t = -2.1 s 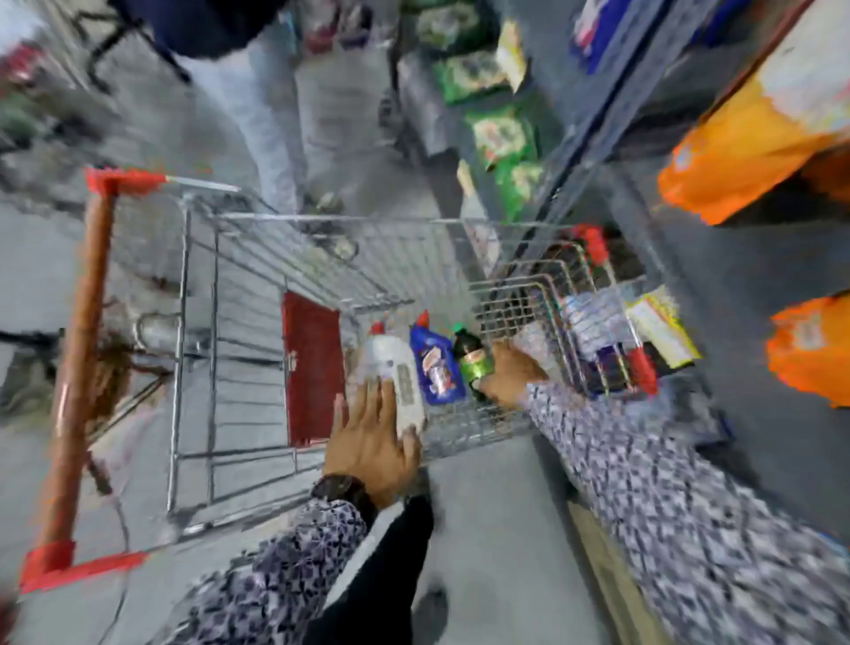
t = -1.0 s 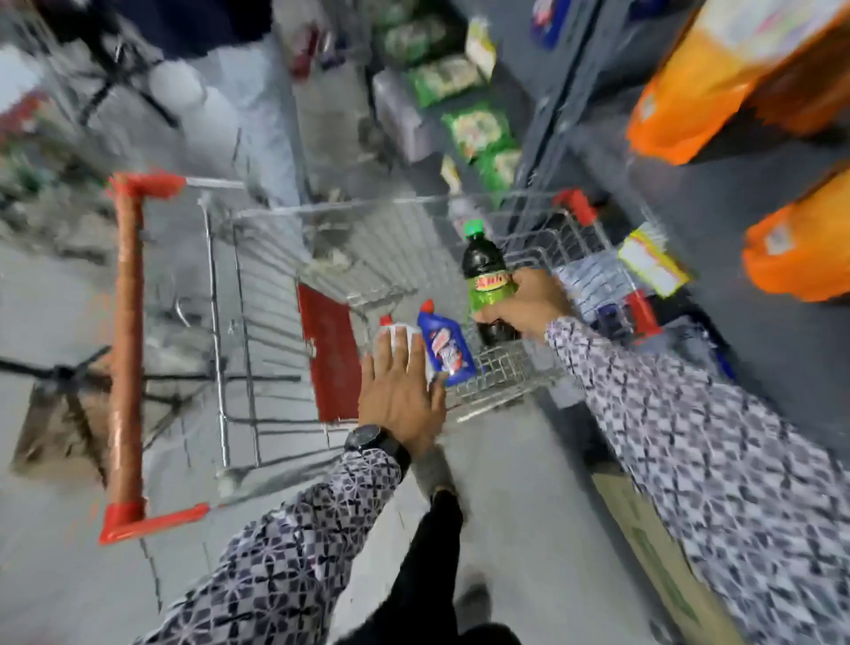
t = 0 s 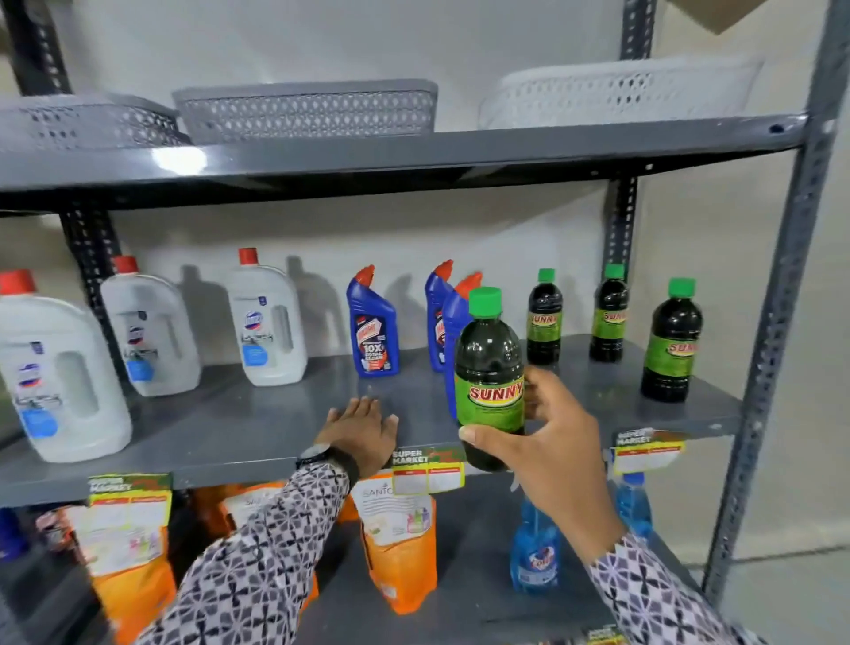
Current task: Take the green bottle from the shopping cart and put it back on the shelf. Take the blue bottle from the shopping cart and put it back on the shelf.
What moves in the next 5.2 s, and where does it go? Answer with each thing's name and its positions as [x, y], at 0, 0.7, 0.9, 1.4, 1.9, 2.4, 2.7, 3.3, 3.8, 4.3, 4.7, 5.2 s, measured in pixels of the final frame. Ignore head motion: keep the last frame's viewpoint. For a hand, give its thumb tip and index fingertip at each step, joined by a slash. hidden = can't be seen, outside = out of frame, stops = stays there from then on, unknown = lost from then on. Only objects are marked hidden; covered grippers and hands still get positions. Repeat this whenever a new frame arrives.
dark Sunny bottle with green label and cap: [489, 384] [568, 346] stops
blue Harpic bottle: outside outside outside outside outside outside outside [348, 587] [513, 492] [372, 349] [378, 359] [378, 359]
left hand: [390, 419]/[373, 399] [392, 418]/[376, 398] [391, 416]/[374, 397] [271, 581]/[255, 541] outside outside outside outside/[315, 599] [502, 561]/[485, 491] [358, 385]/[356, 357] [338, 403]/[320, 366] outside
right hand: [464, 435]/[499, 381] [552, 373]/[580, 352] [544, 374]/[577, 349] [373, 545]/[362, 495] outside outside outside outside/[368, 607] [541, 575]/[538, 502] [379, 387]/[391, 363] [369, 420]/[404, 359] outside

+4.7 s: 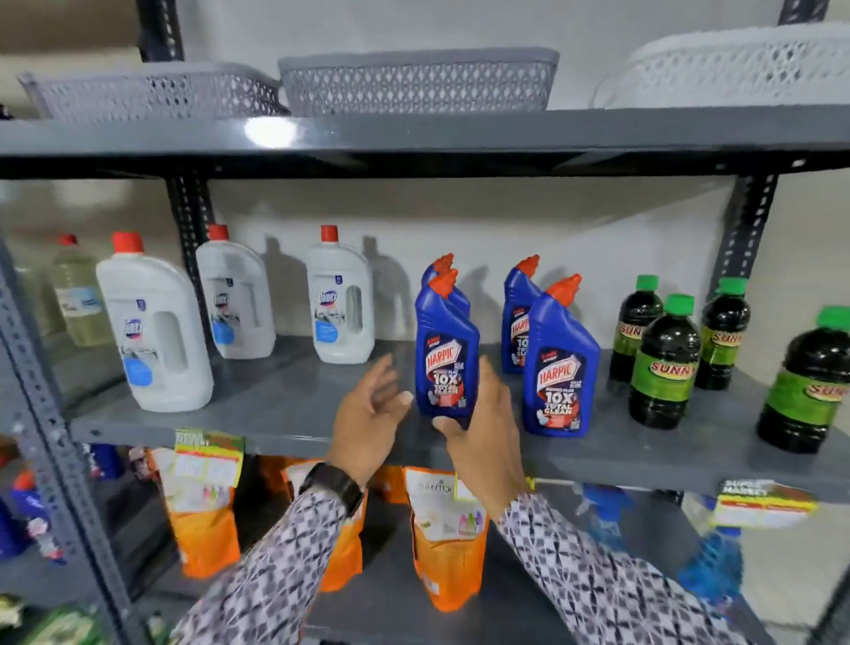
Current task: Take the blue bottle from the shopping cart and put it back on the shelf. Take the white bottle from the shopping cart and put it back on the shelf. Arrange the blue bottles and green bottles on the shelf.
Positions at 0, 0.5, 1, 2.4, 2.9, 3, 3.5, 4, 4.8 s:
white Domex bottle with red cap: outside outside outside outside [314, 515] [307, 431] [288, 333] [299, 327] [287, 337]
left hand: [407, 398]/[392, 356] outside outside outside [250, 533]/[289, 506] [249, 440]/[277, 435] [249, 341]/[270, 336] [275, 379]/[277, 344] [349, 395]/[354, 373]
right hand: [437, 420]/[480, 360] outside outside [237, 637]/[224, 630] [366, 518]/[349, 499] [350, 439]/[335, 428] [313, 357]/[309, 337] [309, 394]/[320, 360] [451, 393]/[467, 351]

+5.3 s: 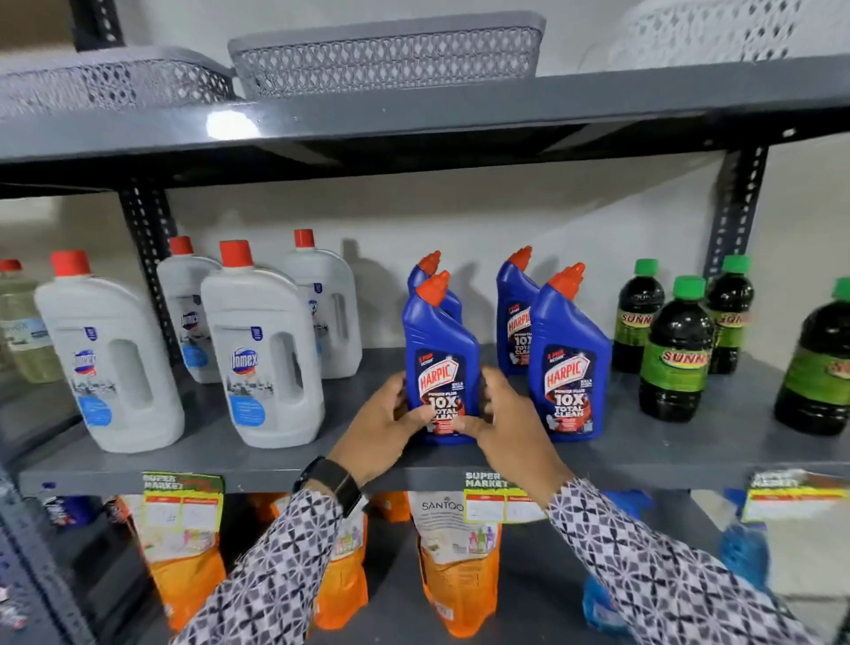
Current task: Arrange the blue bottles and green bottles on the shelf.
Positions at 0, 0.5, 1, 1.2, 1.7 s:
dark Sunny bottle with green label and cap: [677, 354] [677, 354] [676, 348] [696, 352] [708, 364]
left hand: [430, 413]/[424, 380] [411, 408]/[406, 384] [692, 351]/[650, 325] [707, 372]/[694, 337] [725, 393]/[692, 342]
right hand: [450, 420]/[466, 372] [526, 442]/[534, 378] [676, 406]/[688, 349] [701, 401]/[706, 349] [717, 419]/[722, 354]

